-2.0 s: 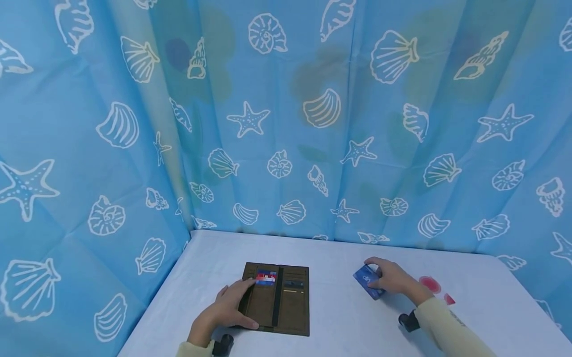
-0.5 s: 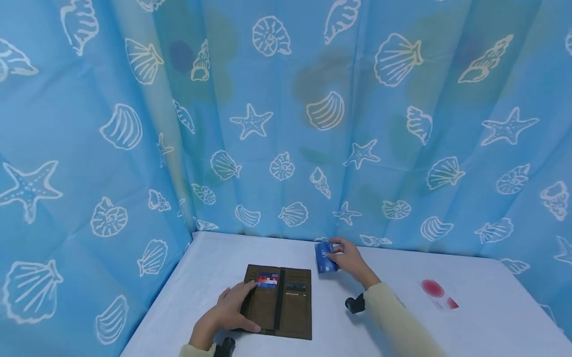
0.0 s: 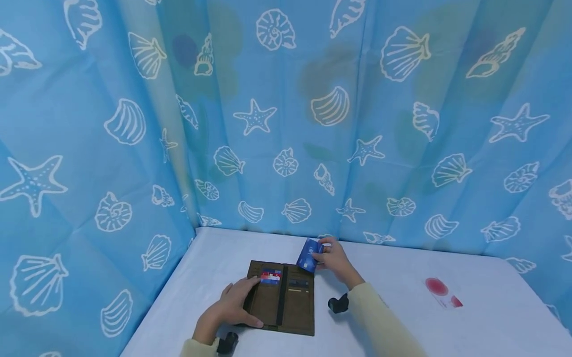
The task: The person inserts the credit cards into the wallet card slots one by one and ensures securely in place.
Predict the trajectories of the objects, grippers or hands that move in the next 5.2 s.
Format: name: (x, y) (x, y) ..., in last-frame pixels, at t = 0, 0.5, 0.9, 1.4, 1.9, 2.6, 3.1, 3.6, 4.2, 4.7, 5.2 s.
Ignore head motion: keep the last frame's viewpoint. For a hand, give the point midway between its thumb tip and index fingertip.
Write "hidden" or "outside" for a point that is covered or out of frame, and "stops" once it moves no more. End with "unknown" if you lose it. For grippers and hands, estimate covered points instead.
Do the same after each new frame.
blue credit card: (310, 255) (304, 264) (301, 266) (300, 270) (299, 272) (298, 276) (297, 277) stops
right hand: (319, 245) (311, 252) (307, 254) (305, 258) (306, 263) (304, 269) (302, 273) (303, 276) (302, 278) (314, 271) (343, 264)

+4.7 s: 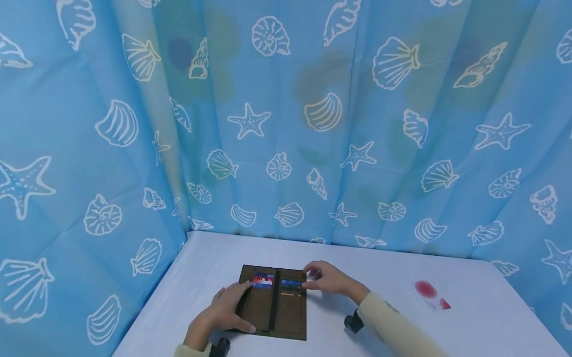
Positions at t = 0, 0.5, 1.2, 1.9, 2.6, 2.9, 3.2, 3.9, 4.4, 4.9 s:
white card with red circle: (433, 296) (433, 296) (433, 296) (433, 296) (425, 291) (422, 288) (422, 288) (415, 290) (392, 281) (368, 269)
right hand: (306, 275) (336, 268) (371, 266) (410, 268) (417, 278) (415, 279) (416, 281) (410, 272) (391, 263) (372, 256)

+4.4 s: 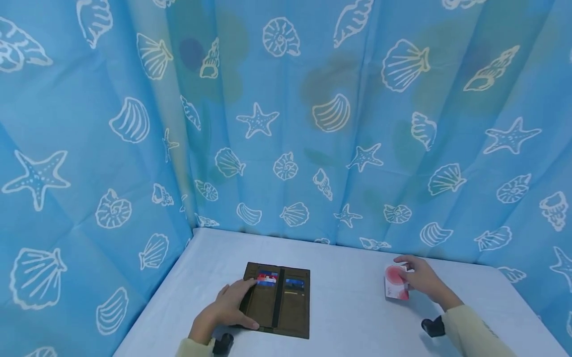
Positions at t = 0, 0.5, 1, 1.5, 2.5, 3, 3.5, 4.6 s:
white card with red circle: (397, 283) (372, 270) (356, 266) (332, 263) (301, 264) (297, 266) (296, 272) (296, 279)
right hand: (395, 265) (376, 258) (360, 255) (337, 251) (305, 251) (303, 254) (305, 262) (299, 277)

